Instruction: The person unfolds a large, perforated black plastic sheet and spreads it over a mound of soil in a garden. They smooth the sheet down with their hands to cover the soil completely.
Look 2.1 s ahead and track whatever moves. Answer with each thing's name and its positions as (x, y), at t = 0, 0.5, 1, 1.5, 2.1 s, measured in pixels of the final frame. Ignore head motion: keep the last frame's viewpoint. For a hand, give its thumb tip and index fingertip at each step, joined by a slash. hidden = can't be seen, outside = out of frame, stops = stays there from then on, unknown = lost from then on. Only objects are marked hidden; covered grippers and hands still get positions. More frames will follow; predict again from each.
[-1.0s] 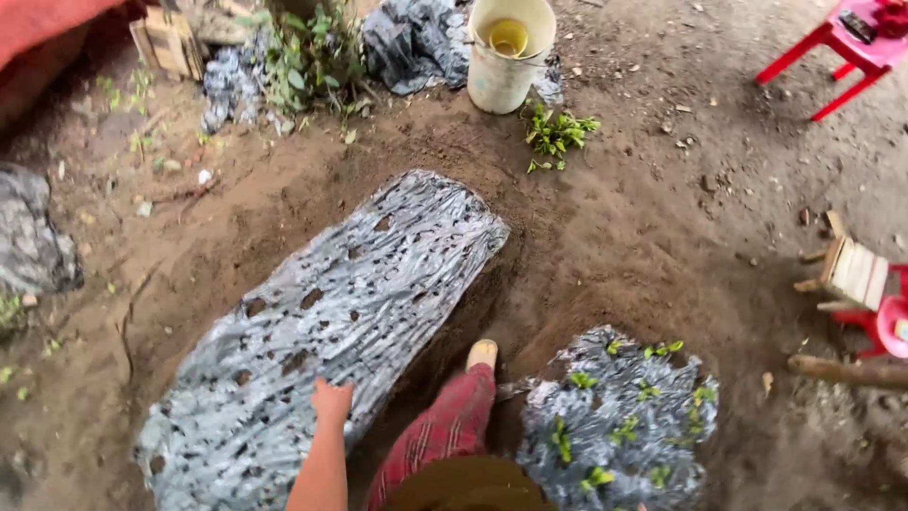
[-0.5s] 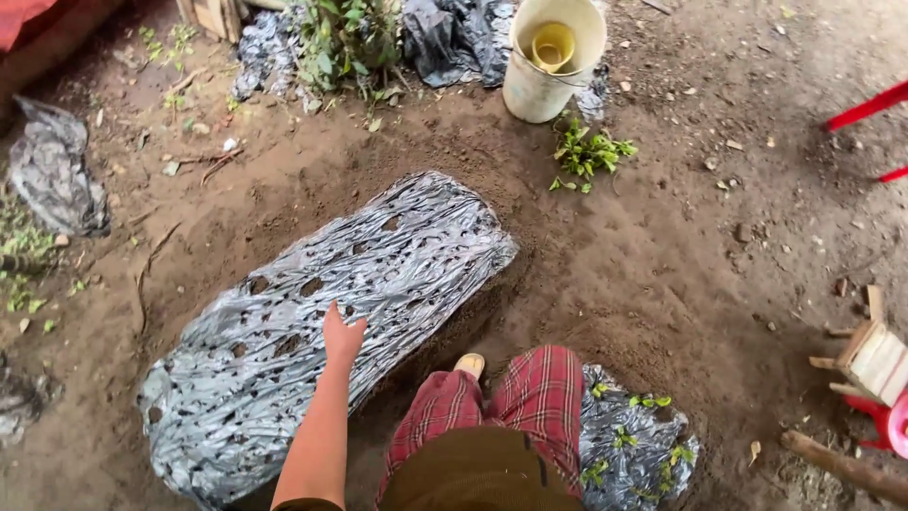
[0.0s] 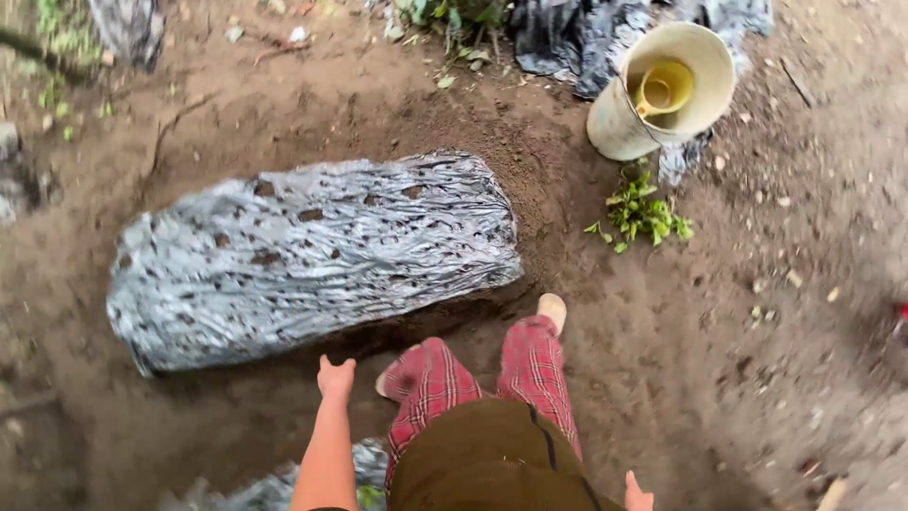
left hand: (351, 360)/(323, 355) (436, 391)/(404, 391) (448, 450)/(422, 459) (388, 436)/(369, 444) (477, 390)/(454, 400)
right hand: (625, 464)/(638, 490) (791, 320)/(812, 318) (684, 285)/(698, 276) (641, 310)/(660, 299) (705, 274)/(718, 267)

